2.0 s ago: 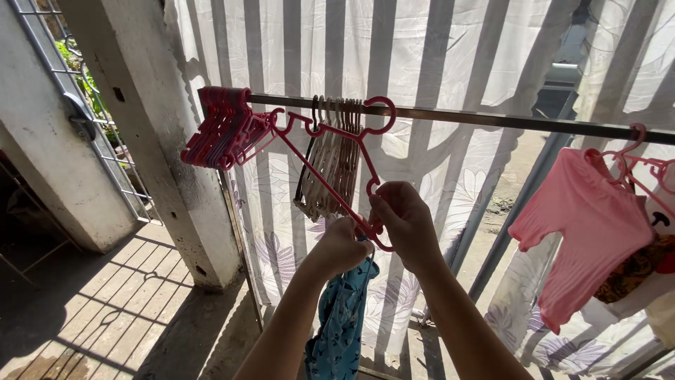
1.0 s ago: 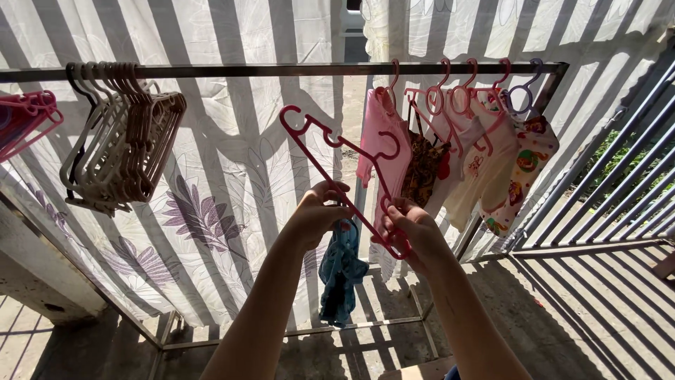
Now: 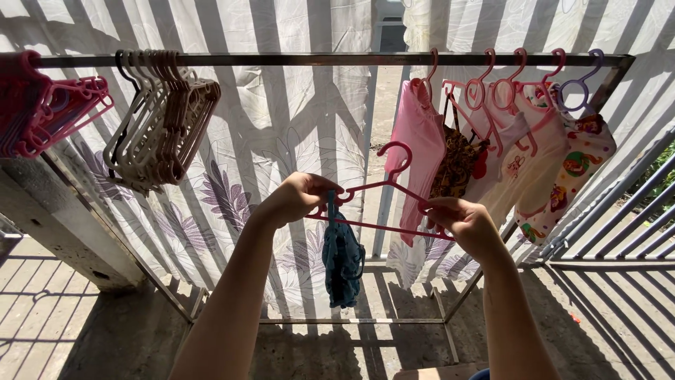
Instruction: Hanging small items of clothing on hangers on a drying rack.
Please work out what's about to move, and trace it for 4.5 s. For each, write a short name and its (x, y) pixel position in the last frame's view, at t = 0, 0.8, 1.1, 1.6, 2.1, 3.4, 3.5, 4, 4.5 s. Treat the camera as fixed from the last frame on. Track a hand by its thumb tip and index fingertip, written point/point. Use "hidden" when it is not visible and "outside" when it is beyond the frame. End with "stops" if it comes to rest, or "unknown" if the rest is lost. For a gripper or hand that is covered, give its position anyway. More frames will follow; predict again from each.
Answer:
dark pink plastic hanger: (385, 206) (337, 191) (298, 202) (323, 188) (371, 166) (402, 112) (405, 109) (406, 102) (406, 89)
blue patterned strappy top: (343, 262) (314, 249) (322, 253) (326, 236) (348, 245) (377, 198) (381, 198) (382, 189) (389, 200)
white leaf-print curtain panel: (506, 42) (506, 42) (506, 42) (506, 42) (506, 42) (522, 38) (516, 38) (495, 36) (490, 49)
left hand: (330, 200)/(340, 190) (292, 195)/(298, 187) (252, 205)/(255, 197) (285, 191)/(288, 185) (332, 153)/(339, 150) (392, 78)/(390, 81) (370, 68)/(369, 69) (338, 78)/(329, 76) (339, 103)/(318, 91)
right hand: (436, 215)/(427, 205) (330, 233)/(324, 235) (383, 199)/(374, 199) (379, 191)/(375, 179) (394, 179)/(391, 173) (404, 157)/(410, 138) (404, 152)/(411, 125) (396, 143)/(405, 111) (400, 132)/(416, 104)

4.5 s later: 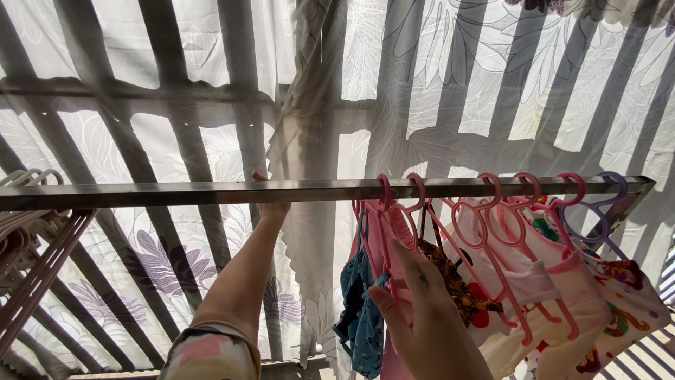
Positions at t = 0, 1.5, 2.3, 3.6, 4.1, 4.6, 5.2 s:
dark pink plastic hanger: (382, 227) hidden hidden (359, 213) stops
blue patterned strappy top: (361, 311) (353, 271) stops
white leaf-print curtain panel: (469, 127) outside stops
left hand: (291, 183)/(263, 170) outside outside outside outside outside outside
right hand: (376, 290)/(397, 236) outside outside outside outside outside outside

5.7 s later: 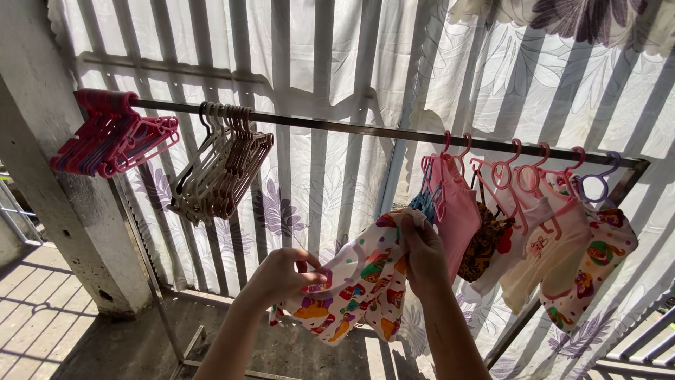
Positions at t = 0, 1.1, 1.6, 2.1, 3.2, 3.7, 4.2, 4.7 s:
white cartoon-print baby shirt: (353, 287) (328, 302) (303, 292) (265, 330) (146, 284) (150, 281) (174, 278) (189, 268)
pink plastic hanger: hidden hidden hidden hidden (162, 137) (162, 147) (193, 155) (196, 155)
left hand: (323, 279)/(319, 266) (289, 254)/(301, 255) (272, 273)/(286, 244) (227, 277)/(244, 277) (118, 245)/(124, 225) (131, 232)/(138, 222) (147, 232)/(155, 218) (162, 226)/(170, 218)
right hand: (410, 221)/(401, 216) (352, 269)/(344, 250) (351, 258)/(330, 237) (270, 274)/(268, 279) (154, 149)/(160, 155) (159, 153)/(179, 157) (201, 162)/(204, 167) (196, 150)/(198, 152)

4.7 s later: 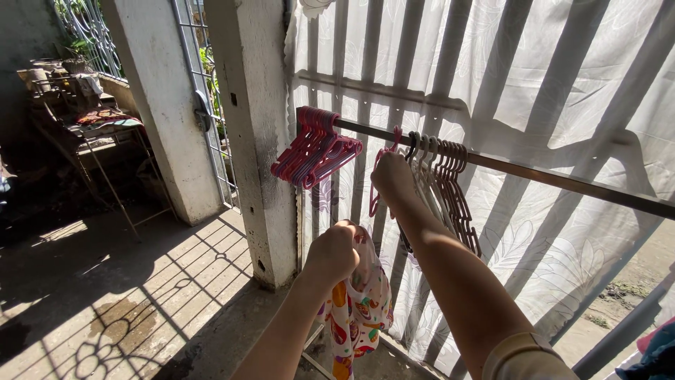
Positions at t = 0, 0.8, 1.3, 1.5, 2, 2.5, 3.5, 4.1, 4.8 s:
white cartoon-print baby shirt: (356, 301) (342, 274) (351, 268) (353, 263) (350, 281) (343, 314) outside outside outside
pink plastic hanger: (382, 174) (389, 172) (393, 164) (389, 174) (371, 164) (364, 205) outside outside (595, 373)
left hand: (344, 248)/(350, 239) (340, 224)/(353, 213) (342, 219)/(353, 211) (336, 226)/(347, 213) (338, 231)/(350, 215) (347, 248)/(364, 244) outside (581, 365)/outside (557, 370)/(597, 376)
right hand: (383, 169)/(384, 172) (394, 123)/(402, 124) (390, 126)/(400, 125) (394, 121)/(402, 124) (397, 122)/(402, 121) (368, 169)/(365, 174) outside outside outside

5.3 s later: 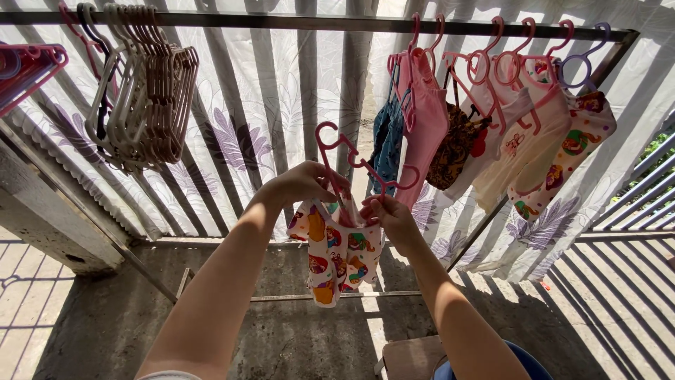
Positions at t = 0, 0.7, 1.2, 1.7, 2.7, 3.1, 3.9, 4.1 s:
white cartoon-print baby shirt: (337, 248) (313, 217) (342, 225) (352, 225) (348, 215) (351, 221) (372, 162) (375, 160)
pink plastic hanger: (353, 177) (356, 156) (348, 178) (359, 177) (345, 159) (350, 152) (382, 57) (380, 64)
left hand: (336, 196)/(349, 182) (316, 184)/(345, 163) (290, 181)/(295, 174) (337, 181)/(345, 162) (312, 169)/(312, 160) (306, 165)/(300, 158) (391, 84)/(378, 64) (389, 84)/(388, 66)
right hand: (370, 203)/(361, 205) (356, 180)/(350, 179) (384, 188)/(390, 185) (384, 187)/(388, 187) (404, 178)/(403, 153) (399, 164)/(395, 161) (392, 105)/(403, 100) (394, 95)/(397, 93)

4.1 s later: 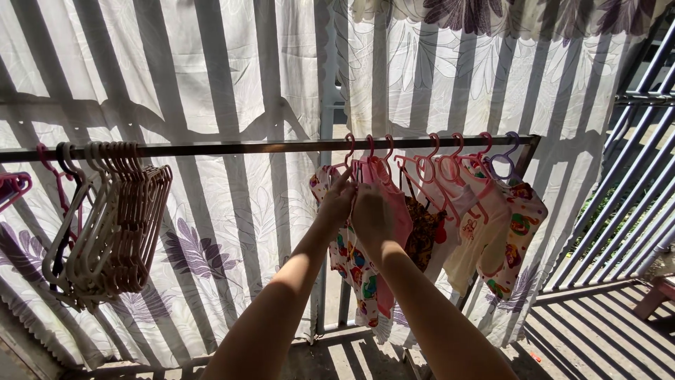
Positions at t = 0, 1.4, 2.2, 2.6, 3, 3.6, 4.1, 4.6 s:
dark pink plastic hanger: (368, 171) (410, 168) hidden hidden hidden hidden hidden hidden
white cartoon-print baby shirt: (350, 248) (391, 244) (409, 268) stops
pink plastic hanger: (345, 169) (390, 164) hidden hidden hidden hidden hidden hidden
left hand: (355, 183)/(352, 168) (422, 187)/(413, 173) outside outside outside outside outside outside
right hand: (361, 194)/(363, 191) (422, 200)/(422, 186) outside outside outside outside outside outside

